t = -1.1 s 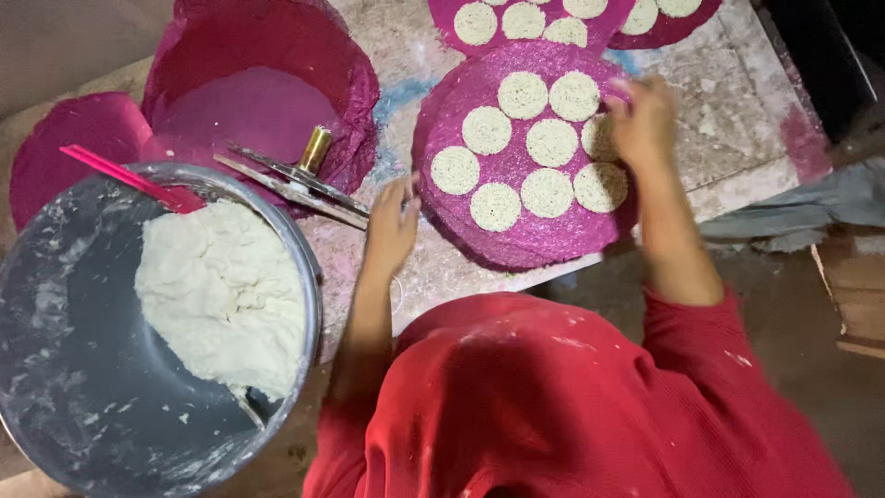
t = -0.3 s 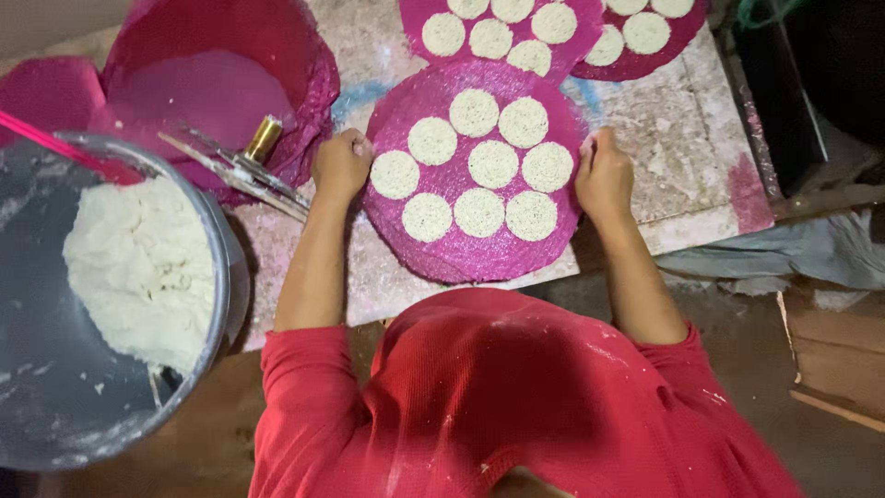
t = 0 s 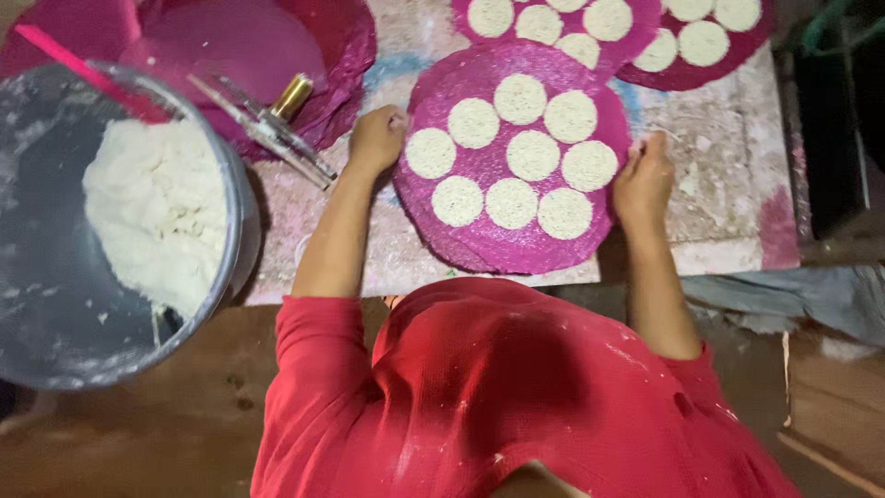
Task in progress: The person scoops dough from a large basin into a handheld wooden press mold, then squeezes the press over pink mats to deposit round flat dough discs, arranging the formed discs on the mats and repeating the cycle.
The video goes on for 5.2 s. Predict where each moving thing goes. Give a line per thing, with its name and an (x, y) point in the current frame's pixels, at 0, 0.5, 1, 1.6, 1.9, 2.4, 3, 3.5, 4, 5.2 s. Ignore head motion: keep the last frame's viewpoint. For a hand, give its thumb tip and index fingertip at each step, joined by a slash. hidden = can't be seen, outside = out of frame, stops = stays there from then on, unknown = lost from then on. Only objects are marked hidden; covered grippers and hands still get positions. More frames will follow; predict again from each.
pink mat with nine dough discs: (509, 155) (536, 148) (733, 139) (700, 119) (700, 119) (700, 119) (700, 119) (700, 119) (700, 119) hidden
wooden dough press with brass cylinder: (271, 126) (271, 126) (271, 126) (271, 126) (271, 126) (264, 107) (512, 97) (680, 141) (329, 326) outside
thin white ring: hidden hidden (316, 253) (316, 253) (316, 253) (316, 253) (455, 185) (480, 177) (470, 142) (470, 142)
left hand: (406, 117)/(408, 110) (440, 89)/(437, 86) (656, 60)/(649, 51) (456, 64)/(453, 38) (356, 201)/(344, 184) (326, 236)/(313, 223) (444, 174)/(438, 163) (489, 164)/(491, 126) (389, 303)/(411, 248) (69, 286)/(14, 285)
right hand: (636, 148)/(644, 143) (673, 134)/(683, 127) outside (681, 171)/(689, 158) (606, 142)/(622, 120) (303, 165)/(313, 106) (549, 71)/(524, 87) (705, 212)/(681, 204) (448, 254)/(434, 216) (162, 249)/(154, 236)

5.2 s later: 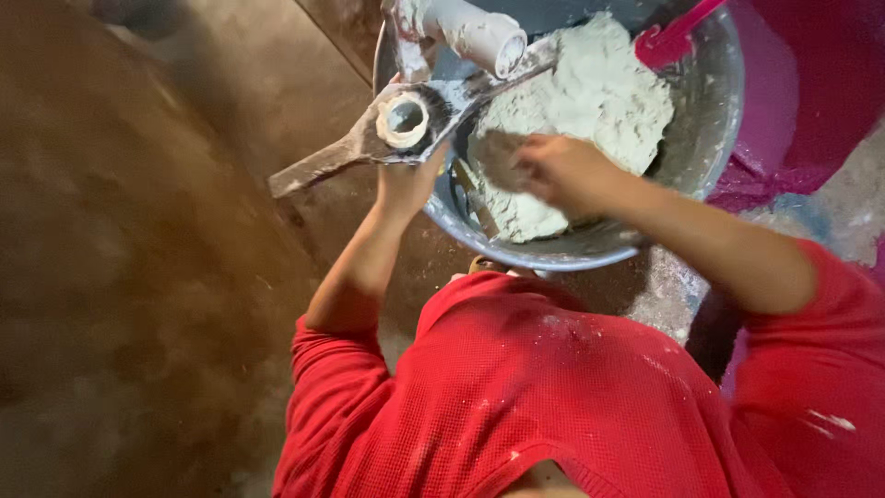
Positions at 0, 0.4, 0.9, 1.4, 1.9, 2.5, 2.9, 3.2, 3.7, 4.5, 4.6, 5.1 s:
wooden dough press with brass cylinder: (411, 113) (409, 138) (409, 134) (502, 153) (501, 147) (501, 158) (456, 113) (457, 98) (431, 65) (749, 406) (761, 444) outside
dough-covered metal knife: (477, 205) (510, 194) (558, 178) (617, 158) (591, 174) (556, 166) (619, 141) (514, 148) (507, 141) (483, 205) stops
left hand: (446, 142)/(422, 102) (451, 140)/(425, 106) (454, 132)/(419, 91) (516, 149)/(511, 81) (529, 175)/(524, 135) (518, 167)/(517, 112) (497, 129)/(476, 73) (482, 98)/(455, 42) (447, 72)/(414, 20) (668, 391)/(691, 352) (684, 422)/(704, 384) outside
right hand: (517, 183)/(519, 165) (495, 172)/(503, 174) (564, 207)/(557, 206) (674, 176)/(677, 174) (683, 194)/(669, 185) (663, 184)/(655, 177) (639, 170)/(642, 151) (545, 176)/(540, 143) (545, 177)/(537, 147) (789, 475)/(818, 444) outside/(797, 490) outside

